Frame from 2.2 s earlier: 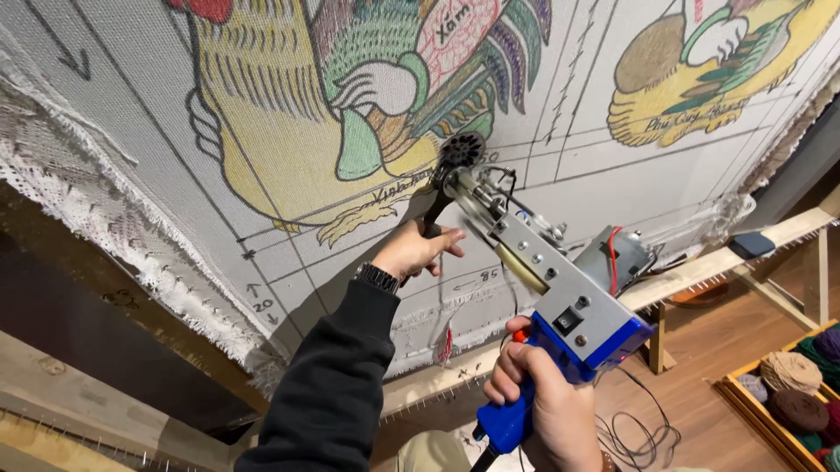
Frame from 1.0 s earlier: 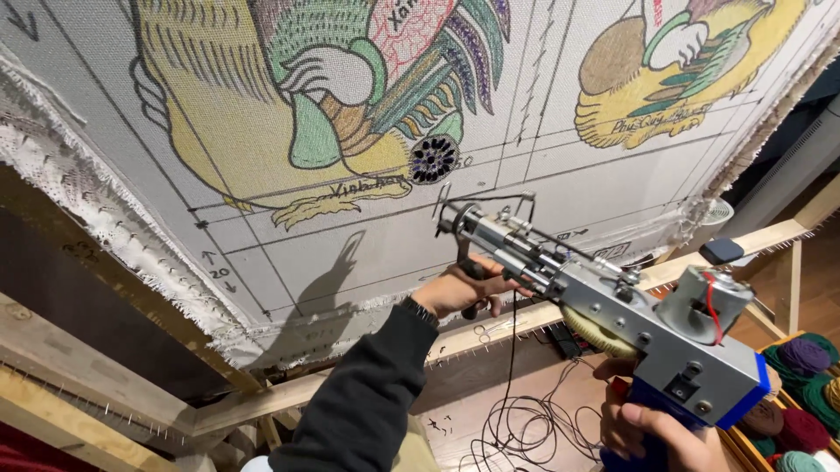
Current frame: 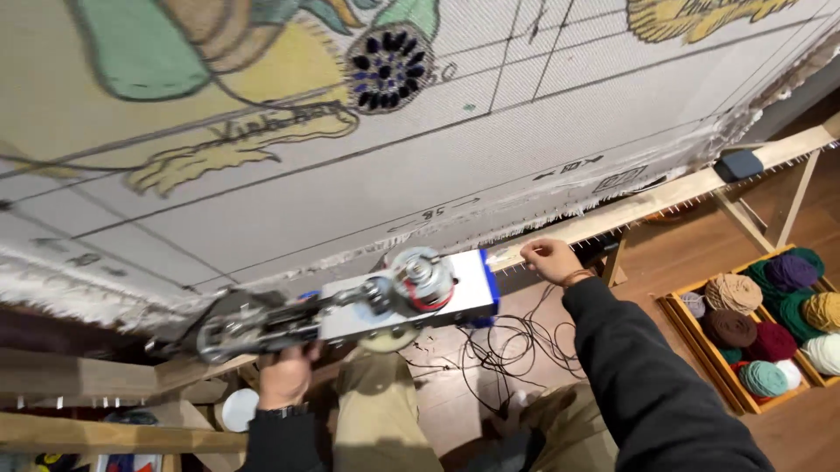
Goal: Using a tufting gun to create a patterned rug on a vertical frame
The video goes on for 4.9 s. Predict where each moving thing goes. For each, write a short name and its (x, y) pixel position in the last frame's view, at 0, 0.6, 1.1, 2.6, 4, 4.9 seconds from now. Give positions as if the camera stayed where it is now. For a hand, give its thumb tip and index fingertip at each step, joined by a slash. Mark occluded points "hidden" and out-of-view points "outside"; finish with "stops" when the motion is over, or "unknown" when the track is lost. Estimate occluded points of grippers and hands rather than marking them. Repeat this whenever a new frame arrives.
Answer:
thin gold metal tool: (507, 262) (494, 269) hidden (442, 109) (433, 107) (425, 102)
left hand: (304, 333)/(307, 320) (285, 329)/(297, 314) (291, 316)/(309, 297) (286, 332)/(297, 310) (287, 339)/(300, 315) (288, 342)/(302, 317)
right hand: (522, 249)/(521, 250) (518, 272)/(505, 265) (497, 267)/(492, 265) (407, 114)/(407, 106) (398, 104)/(396, 100) (390, 98)/(390, 98)

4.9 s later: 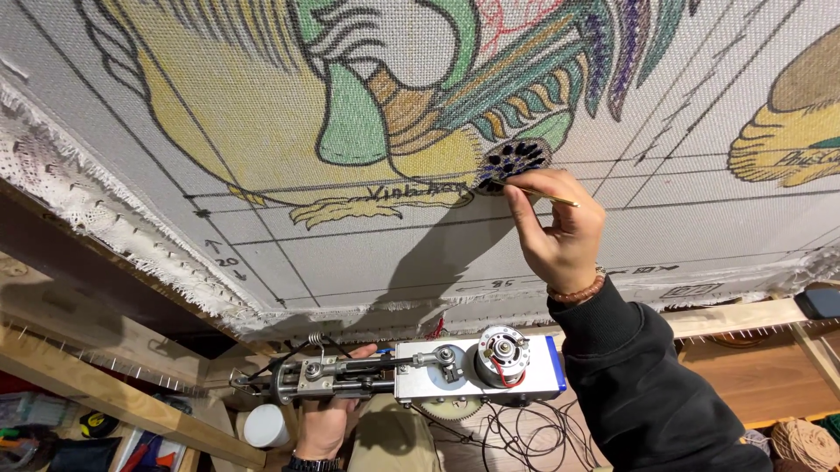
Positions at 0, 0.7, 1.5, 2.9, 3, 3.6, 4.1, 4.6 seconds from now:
blue and silver tufting gun: (428, 370) (428, 369) (429, 371) (442, 373) (440, 373) (426, 367) (432, 363) (522, 353)
thin gold metal tool: (542, 195) (544, 200) (561, 197) (560, 343) (555, 344) (525, 337) hidden hidden
left hand: (356, 368)/(370, 348) (355, 366)/(370, 349) (357, 371)/(370, 351) (368, 367)/(377, 351) (369, 364)/(379, 351) (358, 371)/(368, 351) (362, 368)/(369, 361) (430, 364)/(428, 366)
right hand: (513, 186)/(512, 186) (514, 194)/(517, 192) (549, 207)/(529, 210) (574, 343)/(571, 339) (569, 342)/(568, 340) (535, 343)/(535, 332) (534, 338)/(528, 324) (584, 419)/(573, 379)

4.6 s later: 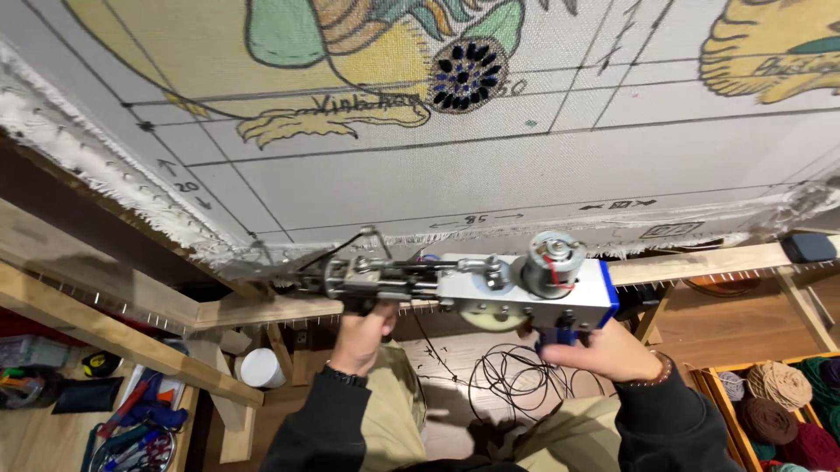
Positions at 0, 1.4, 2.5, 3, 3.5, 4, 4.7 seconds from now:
blue and silver tufting gun: (486, 288) (718, 360) (656, 310) (646, 305) (635, 293) (588, 265) (538, 251)
left hand: (394, 299)/(392, 300) (530, 315)/(532, 323) (513, 232)/(514, 226) (507, 226)/(513, 221) (502, 219)/(504, 228) (470, 187)/(477, 190) (420, 155)/(384, 175)
right hand: (543, 349)/(536, 314) (714, 440)/(706, 428) (620, 398)/(626, 383) (596, 405)/(588, 367) (582, 392)/(580, 371) (519, 364)/(513, 319) (449, 328)/(452, 293)

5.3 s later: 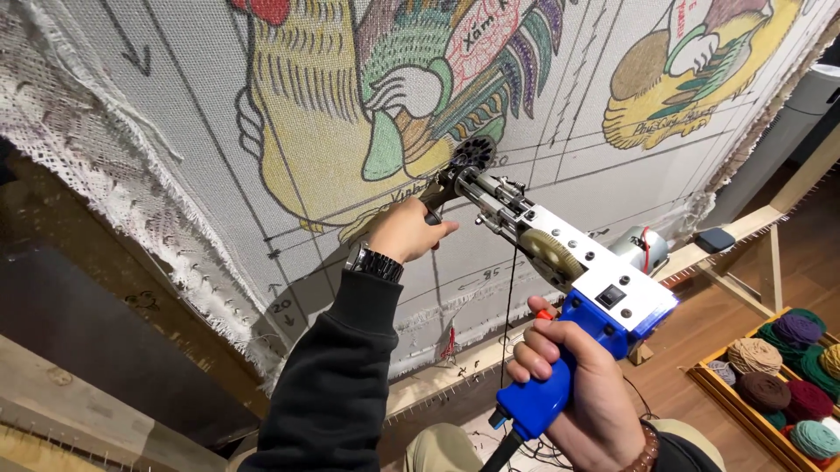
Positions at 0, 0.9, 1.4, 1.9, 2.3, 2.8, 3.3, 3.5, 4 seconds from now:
blue and silver tufting gun: (577, 262) (581, 263) (579, 256) (583, 253) (608, 257) (695, 284) (717, 282) (705, 279) (683, 271)
left hand: (457, 224)/(425, 236) (458, 223)/(426, 234) (455, 220)/(424, 229) (456, 214)/(428, 227) (481, 227)/(461, 252) (577, 261)/(579, 255) (591, 268)/(572, 275) (582, 275)/(588, 280) (562, 267)/(567, 268)
right hand: (536, 321)/(530, 302) (539, 325)/(533, 301) (539, 320)/(539, 303) (541, 312)/(545, 297) (583, 327)/(569, 298) (705, 382)/(669, 346) (731, 383)/(693, 349) (719, 381)/(680, 347) (695, 370)/(662, 338)

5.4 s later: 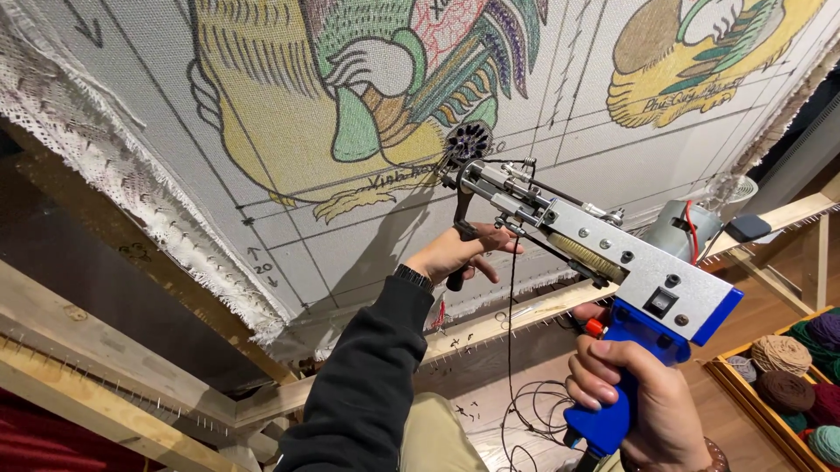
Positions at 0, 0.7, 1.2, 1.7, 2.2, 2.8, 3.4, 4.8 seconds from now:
blue and silver tufting gun: (612, 256) (559, 243) (532, 237) (535, 224) (548, 214) (632, 292) (617, 297) (413, 356)
left hand: (505, 238)/(516, 241) (468, 214)/(473, 224) (427, 194)/(396, 191) (426, 190)/(401, 196) (437, 187)/(413, 191) (529, 248)/(526, 245) (514, 276)/(516, 298) (360, 355)/(371, 326)
right hand: (594, 347)/(578, 318) (515, 316)/(508, 284) (475, 291)/(473, 272) (479, 277)/(480, 263) (498, 275)/(497, 258) (626, 375)/(603, 344) (657, 370)/(643, 345) (470, 171)/(474, 176)

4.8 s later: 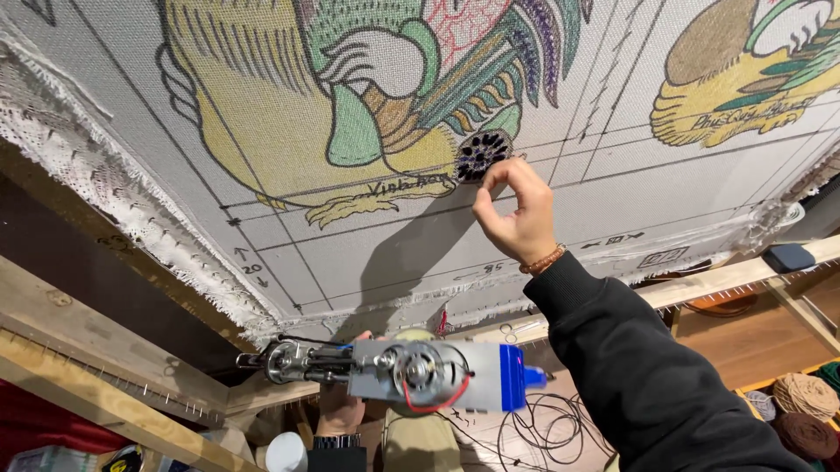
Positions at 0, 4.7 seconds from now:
right hand: (483, 188)/(487, 195) (492, 253)/(477, 235)

